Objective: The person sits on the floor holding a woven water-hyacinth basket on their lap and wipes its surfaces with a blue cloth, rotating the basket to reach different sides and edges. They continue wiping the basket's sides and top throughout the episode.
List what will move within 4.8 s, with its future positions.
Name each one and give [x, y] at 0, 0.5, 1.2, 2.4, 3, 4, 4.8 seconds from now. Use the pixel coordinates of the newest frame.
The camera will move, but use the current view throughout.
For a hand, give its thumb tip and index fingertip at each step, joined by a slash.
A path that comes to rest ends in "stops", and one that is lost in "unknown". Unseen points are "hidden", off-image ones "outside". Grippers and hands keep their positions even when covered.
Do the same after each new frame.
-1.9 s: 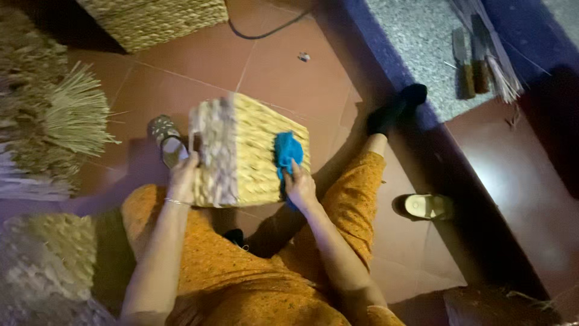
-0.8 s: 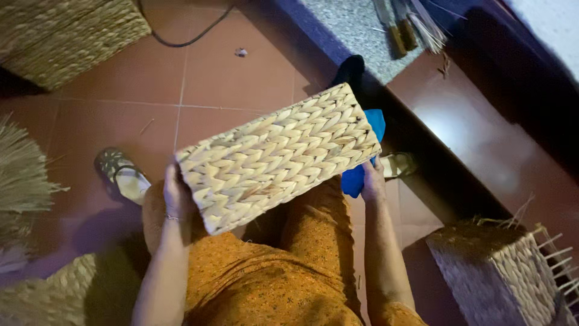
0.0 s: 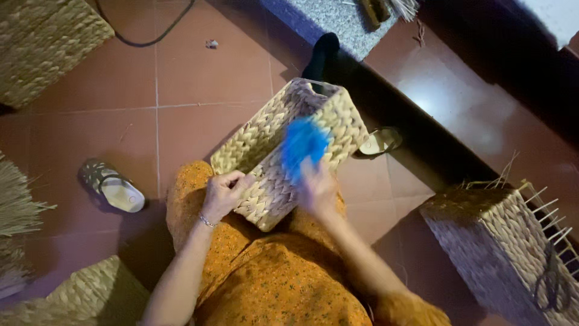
small rectangular woven basket: [288, 152] [281, 153] [273, 155] [259, 155] stops
blue cloth: [304, 148] [321, 115] [293, 101] [278, 121] [276, 121] [262, 115] [244, 183]
left hand: [252, 177]/[250, 182] [248, 175]/[245, 177] [230, 178]/[229, 183] [219, 177]/[222, 180] [220, 177]/[224, 182] [216, 172]/[215, 180] [217, 175]/[217, 189]
right hand: [298, 176]/[303, 162] [310, 142]/[315, 127] [294, 130]/[290, 108] [280, 148]/[277, 124] [278, 151]/[277, 124] [280, 135]/[279, 129] [274, 189]/[258, 180]

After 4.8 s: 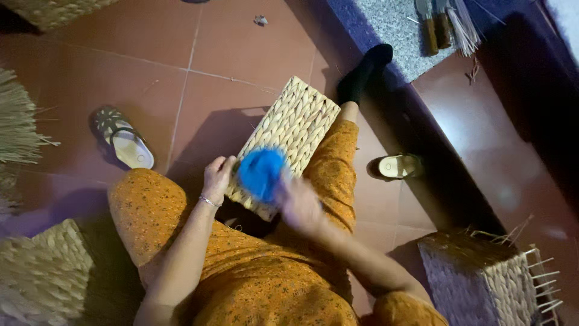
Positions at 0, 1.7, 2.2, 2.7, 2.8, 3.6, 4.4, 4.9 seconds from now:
small rectangular woven basket: [282, 148] [281, 150] [283, 148] [284, 147] [284, 147] [282, 148] [279, 152] [295, 141]
blue cloth: [263, 175] [310, 99] [251, 193] [253, 183] [250, 213] [267, 170] [300, 129] [373, 108]
left hand: [234, 157]/[231, 171] [235, 156]/[230, 168] [235, 156]/[229, 169] [231, 156]/[234, 163] [236, 158]/[234, 169] [234, 159]/[232, 168] [264, 106]/[258, 113] [289, 91]/[289, 103]
right hand: [292, 189]/[278, 176] [319, 120]/[315, 105] [290, 199]/[266, 188] [278, 204]/[265, 184] [282, 227]/[266, 218] [296, 178]/[286, 160] [320, 151]/[313, 136] [373, 115]/[368, 108]

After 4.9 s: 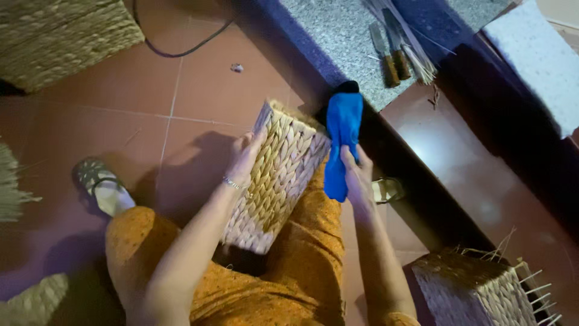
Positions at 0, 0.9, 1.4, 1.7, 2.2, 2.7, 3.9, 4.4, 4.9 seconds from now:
small rectangular woven basket: [273, 177] [269, 168] [262, 169] [267, 171] [265, 161] [276, 154] [272, 166] [267, 166] [272, 159]
blue cloth: [343, 140] [255, 191] [238, 216] [274, 106] [236, 184] [237, 196] [247, 130] [262, 99] [237, 173]
left hand: [263, 132]/[265, 142] [231, 180]/[241, 182] [216, 177]/[232, 176] [224, 176]/[241, 176] [203, 173]/[235, 175] [213, 159]/[240, 168] [207, 167]/[234, 165] stops
right hand: [344, 147]/[340, 141] [283, 206]/[270, 190] [269, 239]/[257, 223] [293, 131]/[283, 120] [271, 199]/[254, 186] [264, 220]/[244, 205] [276, 155]/[269, 133] [280, 120]/[275, 112] [274, 183]/[258, 175]

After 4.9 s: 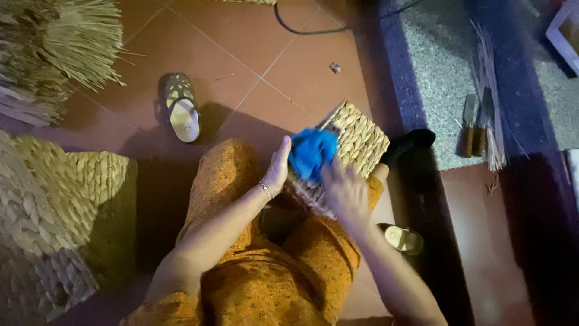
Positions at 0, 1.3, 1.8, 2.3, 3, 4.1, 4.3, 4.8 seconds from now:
small rectangular woven basket: [338, 159] [339, 158] [334, 161] [327, 165] [341, 158] stops
blue cloth: [312, 154] [305, 183] [325, 147] [355, 121] [326, 155] [317, 190] [326, 192] [332, 170]
left hand: [286, 137]/[303, 148] [292, 142]/[303, 156] [297, 148]/[302, 153] [296, 147]/[302, 153] [292, 120]/[304, 119] [282, 174]/[279, 167] [291, 200]/[301, 153] [290, 106]/[292, 109]
right hand: [339, 179]/[330, 165] [333, 223]/[313, 200] [341, 191]/[334, 168] [363, 148]/[365, 135] [363, 158]/[352, 145] [370, 197]/[381, 180] [353, 218]/[380, 176] [397, 168]/[389, 163]

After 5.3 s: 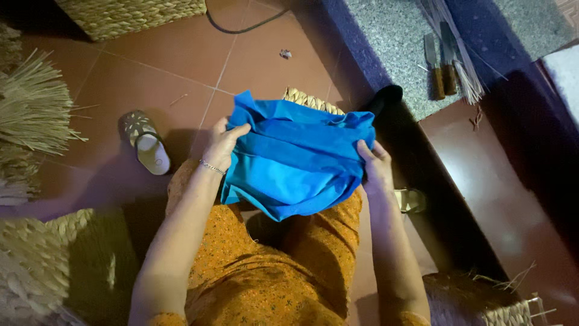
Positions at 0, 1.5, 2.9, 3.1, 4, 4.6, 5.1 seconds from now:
blue cloth: [297, 158] [299, 159] [299, 165] [300, 163] [302, 159] [314, 153] [333, 154]
left hand: [250, 124]/[246, 116] [235, 141]/[248, 117] [229, 178]/[245, 172] [235, 170]/[241, 156] [246, 169]/[240, 165] [274, 180]/[268, 151] [302, 169]/[296, 153]
right hand: [359, 140]/[357, 134] [380, 147]/[369, 125] [373, 152]/[368, 142] [391, 148]/[373, 136] [366, 158]/[372, 142] [389, 135]/[372, 130] [369, 137]/[378, 119]

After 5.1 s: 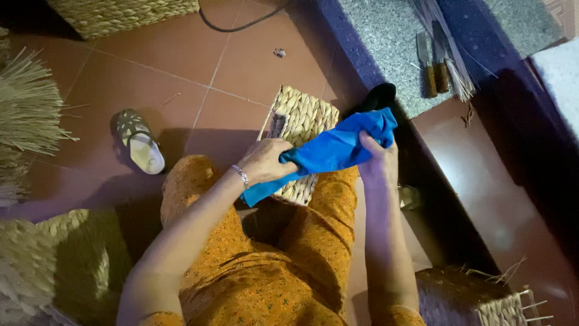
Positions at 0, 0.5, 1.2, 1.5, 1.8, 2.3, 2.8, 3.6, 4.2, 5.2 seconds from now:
small rectangular woven basket: [293, 145] [293, 145] [293, 145] [296, 144] [294, 146] [292, 148] [296, 143] [264, 200] [282, 140] [272, 149]
blue cloth: [327, 151] [298, 155] [291, 157] [291, 128] [291, 120] [310, 90] [272, 194] [311, 161] [264, 183] [294, 88]
left hand: [296, 166]/[290, 151] [287, 135]/[282, 121] [244, 157]/[242, 149] [255, 159]/[263, 165] [249, 157]/[261, 164] [250, 158]/[262, 164] [252, 156]/[263, 160] [258, 140]/[263, 151] [237, 163]/[239, 167] [233, 162]/[237, 179]
right hand: [362, 134]/[371, 116] [312, 173]/[322, 164] [297, 178]/[301, 147] [301, 142]/[307, 121] [295, 135]/[301, 122] [316, 107]/[327, 88] [293, 201]/[288, 185] [319, 166]/[320, 150] [276, 185]/[272, 163] [295, 104]/[303, 89]

